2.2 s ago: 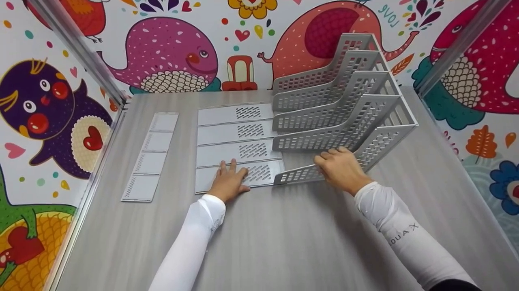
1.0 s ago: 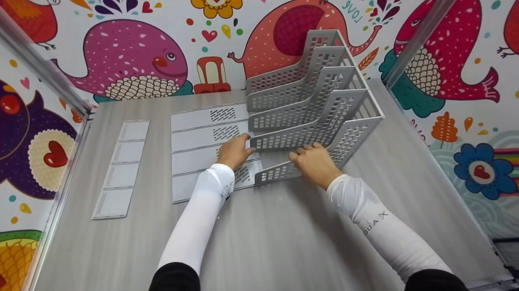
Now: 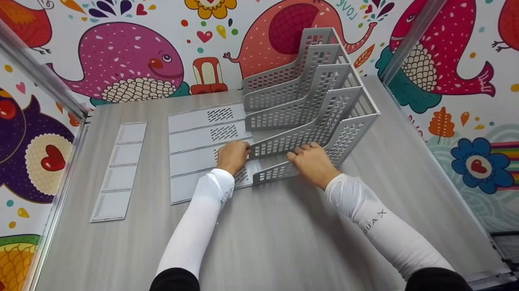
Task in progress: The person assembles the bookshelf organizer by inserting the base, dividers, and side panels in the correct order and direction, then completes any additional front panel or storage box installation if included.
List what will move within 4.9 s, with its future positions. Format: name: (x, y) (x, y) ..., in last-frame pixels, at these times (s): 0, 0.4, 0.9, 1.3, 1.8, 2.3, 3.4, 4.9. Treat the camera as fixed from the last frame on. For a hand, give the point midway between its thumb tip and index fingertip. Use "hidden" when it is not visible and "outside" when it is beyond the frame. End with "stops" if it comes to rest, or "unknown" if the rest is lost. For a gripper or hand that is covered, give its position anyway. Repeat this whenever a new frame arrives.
gray perforated divider rack: (315, 109) (315, 109) (315, 108) (313, 108) (313, 108) (313, 108) (314, 106) (342, 117)
wide gray slotted base panel: (209, 151) (209, 151) (209, 151) (209, 151) (209, 151) (209, 151) (212, 150) (228, 152)
left hand: (250, 154) (246, 157) (225, 145) (241, 127) (249, 126) (246, 129) (198, 147) (223, 151)
right hand: (294, 165) (297, 163) (297, 162) (296, 162) (295, 161) (296, 163) (285, 160) (292, 98)

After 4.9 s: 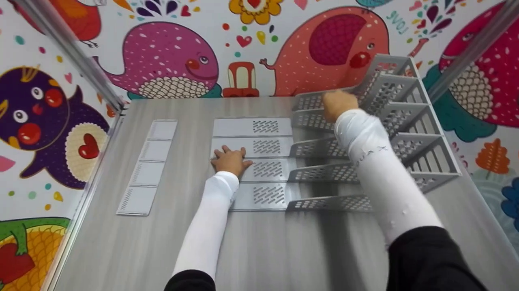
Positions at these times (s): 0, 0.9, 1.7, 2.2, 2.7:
right hand: (327, 113) (313, 118) (313, 118) (310, 121) (312, 96)

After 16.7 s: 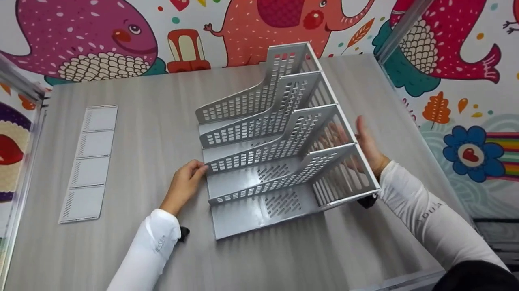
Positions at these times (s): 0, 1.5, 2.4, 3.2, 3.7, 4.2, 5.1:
gray perforated divider rack: (294, 132) (264, 130) (255, 131) (255, 131) (255, 131) (255, 131) (265, 125)
wide gray slotted base panel: (258, 178) (212, 127) (217, 127) stops
narrow gray front panel: (91, 159) (91, 159) hidden (64, 130) (308, 116) (354, 116) (331, 116)
left hand: (206, 171) (207, 103) unknown
right hand: (339, 122) (318, 140) (322, 160) (318, 159) (335, 159) (369, 117) (337, 107)

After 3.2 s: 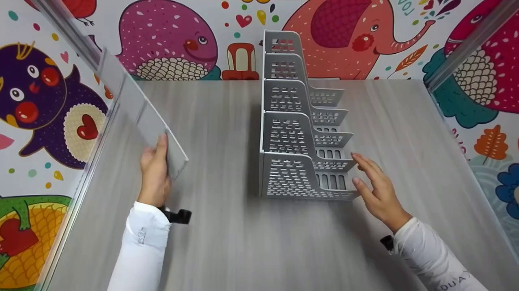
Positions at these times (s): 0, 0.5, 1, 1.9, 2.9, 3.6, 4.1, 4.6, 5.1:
narrow gray front panel: (143, 112) (348, 112) (392, 125) (369, 130) (368, 131) (375, 129) (375, 129) (377, 119) (375, 127)
left hand: (166, 142) (316, 163) (335, 165) (311, 170) (310, 172) stops
right hand: (352, 171) (368, 164) (408, 133) (376, 125) (371, 123) (378, 120) (378, 119) (377, 110) (377, 117)

